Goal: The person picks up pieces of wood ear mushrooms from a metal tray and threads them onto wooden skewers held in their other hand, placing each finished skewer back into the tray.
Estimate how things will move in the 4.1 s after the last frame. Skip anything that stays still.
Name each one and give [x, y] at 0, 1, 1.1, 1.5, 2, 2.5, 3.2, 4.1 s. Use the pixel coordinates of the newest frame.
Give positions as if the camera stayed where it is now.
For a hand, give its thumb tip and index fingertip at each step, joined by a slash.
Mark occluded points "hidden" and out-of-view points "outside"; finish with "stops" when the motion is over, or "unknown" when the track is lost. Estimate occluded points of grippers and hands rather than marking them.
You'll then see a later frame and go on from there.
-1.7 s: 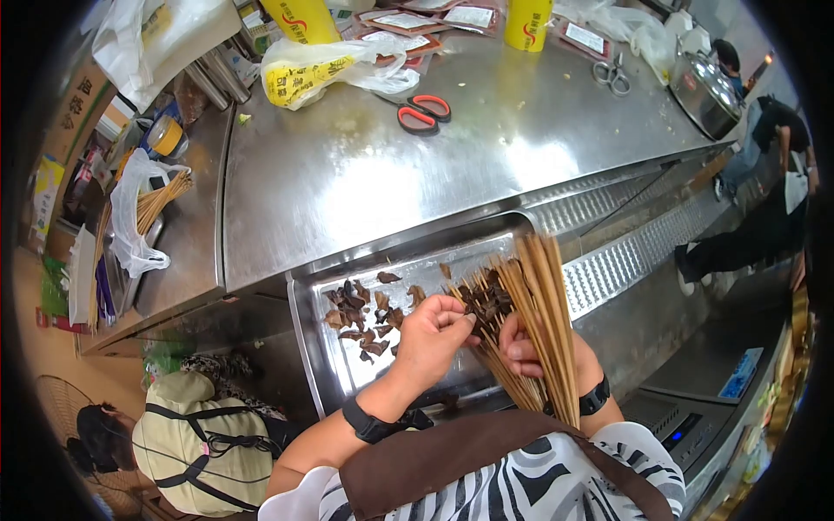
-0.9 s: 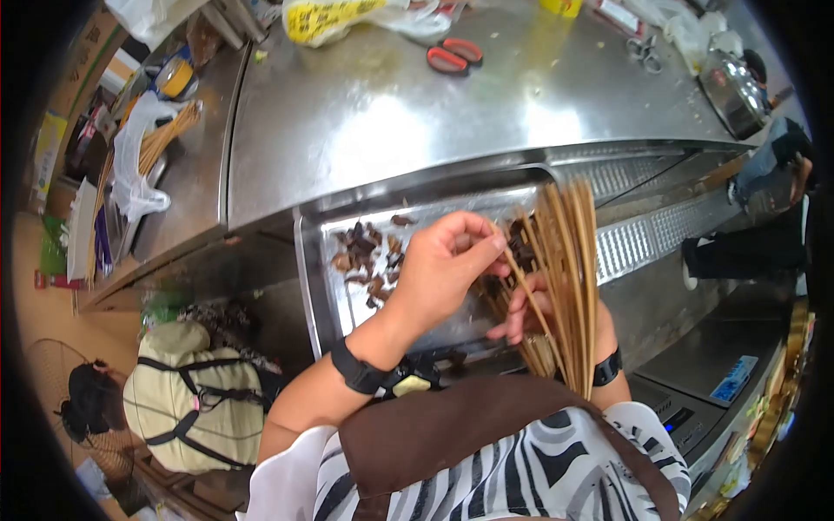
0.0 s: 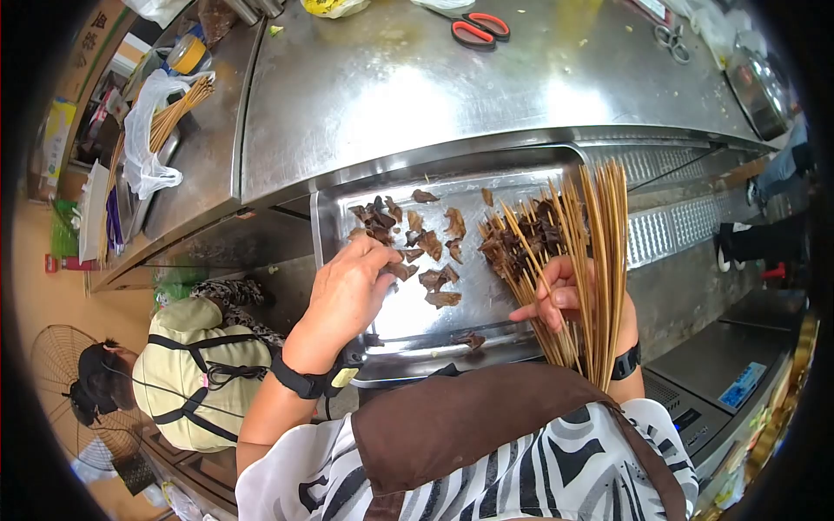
left hand: [388, 275]/[391, 261] [377, 222]/[386, 212] [378, 221]/[387, 210] [359, 238]/[374, 222] [389, 208]/[386, 208] [366, 238]/[369, 215] [366, 214]/[364, 201] [353, 233]/[360, 208]

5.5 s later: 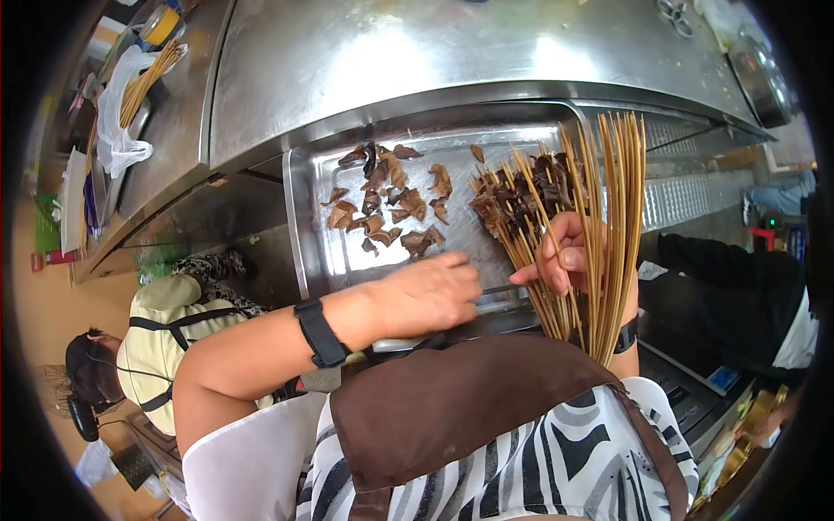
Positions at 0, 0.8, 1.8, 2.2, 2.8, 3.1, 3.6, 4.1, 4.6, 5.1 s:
bundle of wooden skewers: [619, 234] [614, 230] [602, 231] stops
single wooden skewer: [553, 237] [548, 233] [535, 229] [531, 230] [531, 235] stops
dark wood ear mushroom piece: hidden [393, 218] [469, 164] [483, 132] [482, 143] [480, 140] [492, 154] [488, 155] [498, 169] [496, 167]
left hand: [448, 315]/[461, 308] [398, 228]/[388, 213] [466, 154]/[461, 143] [478, 128]/[466, 129] [478, 159]/[479, 123] [475, 160]/[475, 121] [484, 175]/[496, 143] [477, 153]/[482, 139] [489, 164]/[495, 155] [478, 156]/[480, 144]
right hand: [567, 253]/[556, 248] [564, 248]/[550, 245] [556, 251]/[540, 245] [549, 259]/[538, 252] [546, 252]/[538, 245] stops

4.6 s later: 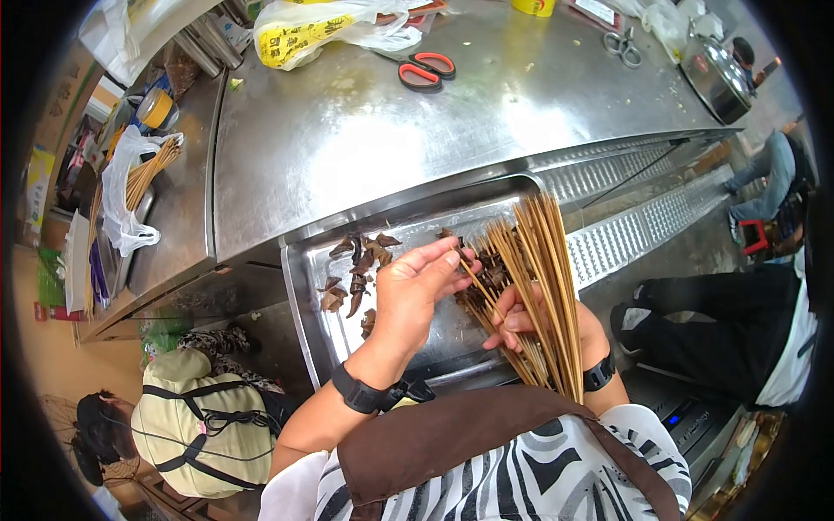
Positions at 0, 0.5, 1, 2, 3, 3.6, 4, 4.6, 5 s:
bundle of wooden skewers: [551, 294] [552, 294] [551, 294] [554, 293] [556, 291] [551, 291] [569, 292] stops
dark wood ear mushroom piece: [459, 257] [456, 255] [460, 262] [478, 283] [478, 280] [475, 281] hidden hidden hidden
left hand: [452, 253]/[458, 241] [441, 247]/[443, 234] [443, 252]/[441, 243] [469, 278]/[463, 271] [463, 271]/[459, 266] [461, 266]/[458, 266] [475, 263]/[466, 262] [499, 261]/[494, 252] [452, 270]/[451, 261]
right hand: [507, 320]/[500, 314] [506, 320]/[498, 315] [507, 319]/[506, 307] [511, 319]/[510, 305] [509, 314]/[507, 309] [498, 319]/[504, 319] [515, 312]/[512, 310] [514, 308]/[501, 304] [524, 307]/[517, 313]

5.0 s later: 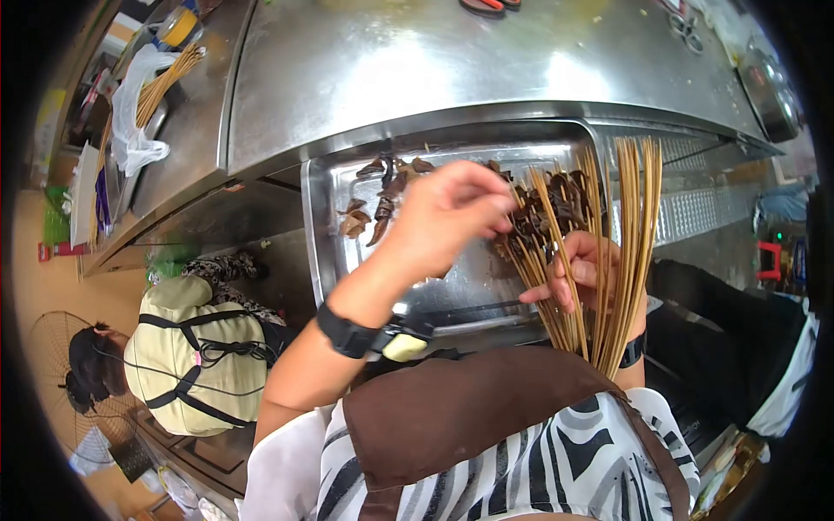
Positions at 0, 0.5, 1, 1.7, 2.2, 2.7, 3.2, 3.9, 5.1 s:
bundle of wooden skewers: [629, 254] [631, 255] [634, 250] [685, 260] [675, 254] [651, 249] [627, 257] [623, 251] [615, 247]
single wooden skewer: [564, 260] [570, 259] [576, 255] [634, 268] [628, 256] [593, 252] [566, 261] [559, 258] [545, 261]
left hand: [505, 203]/[504, 193] [411, 265]/[403, 254] [417, 228]/[415, 210] [510, 295]/[514, 247] [510, 255]/[513, 205] [364, 205]/[357, 175] [330, 206]/[327, 195] [368, 221]/[361, 213] [399, 233]/[395, 220]
right hand: [577, 259]/[566, 265] [580, 265]/[572, 265] [581, 264]/[579, 266] [639, 294]/[629, 298] [634, 285]/[626, 287] [600, 273]/[596, 285] [571, 280]/[567, 280] [557, 273]/[555, 271] [552, 271]/[552, 269]

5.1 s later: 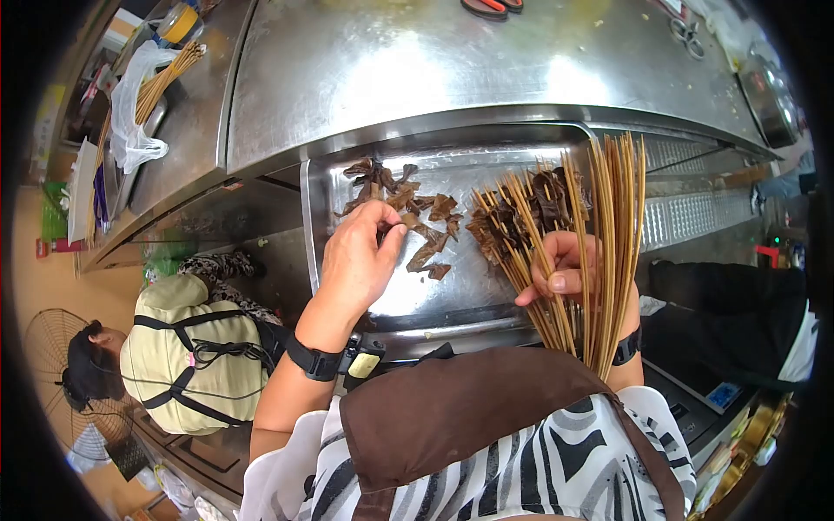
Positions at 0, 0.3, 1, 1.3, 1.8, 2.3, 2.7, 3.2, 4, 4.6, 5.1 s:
bundle of wooden skewers: [615, 251] [613, 253] [607, 254] [605, 254] [603, 255] stops
broad brown wood ear mushroom piece: hidden hidden [456, 201] [455, 181] [465, 190] [476, 209] [465, 197] [462, 163] [474, 171] [471, 171] [478, 174]
left hand: [398, 235]/[393, 222] [435, 263]/[434, 241] [436, 185]/[434, 179] [450, 165]/[445, 147] [494, 185]/[492, 183] [487, 191]/[484, 190] [466, 186]/[469, 166] [457, 166]/[454, 135] [470, 181]/[464, 150] [466, 180]/[456, 151] [477, 189]/[469, 162]

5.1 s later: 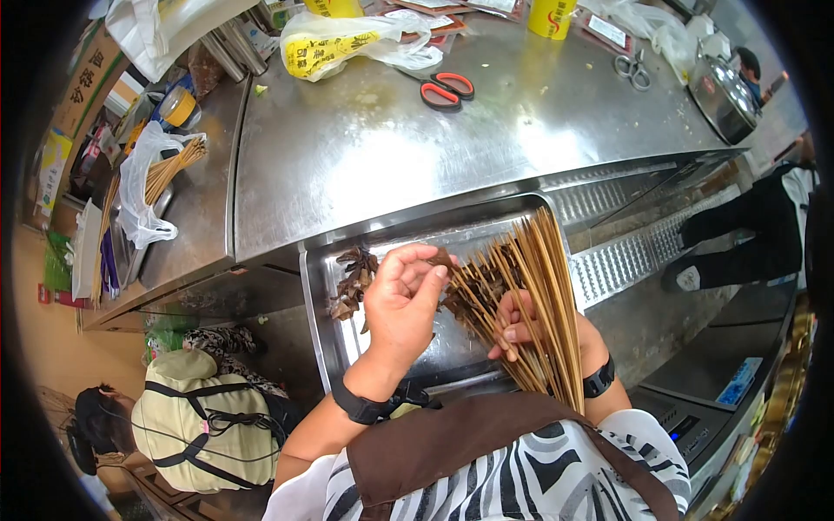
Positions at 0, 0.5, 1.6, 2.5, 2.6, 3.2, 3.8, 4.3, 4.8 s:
broad brown wood ear mushroom piece: [442, 259] [450, 265] [448, 262] [458, 274] [459, 275] [471, 289] [458, 289] hidden hidden
left hand: [442, 271]/[434, 250] [441, 263]/[445, 253] [439, 262]/[439, 250] [458, 279]/[450, 268] [460, 283]/[451, 270] [475, 301]/[464, 282] [465, 298]/[452, 283] [359, 279]/[350, 275] [352, 283]/[346, 270]

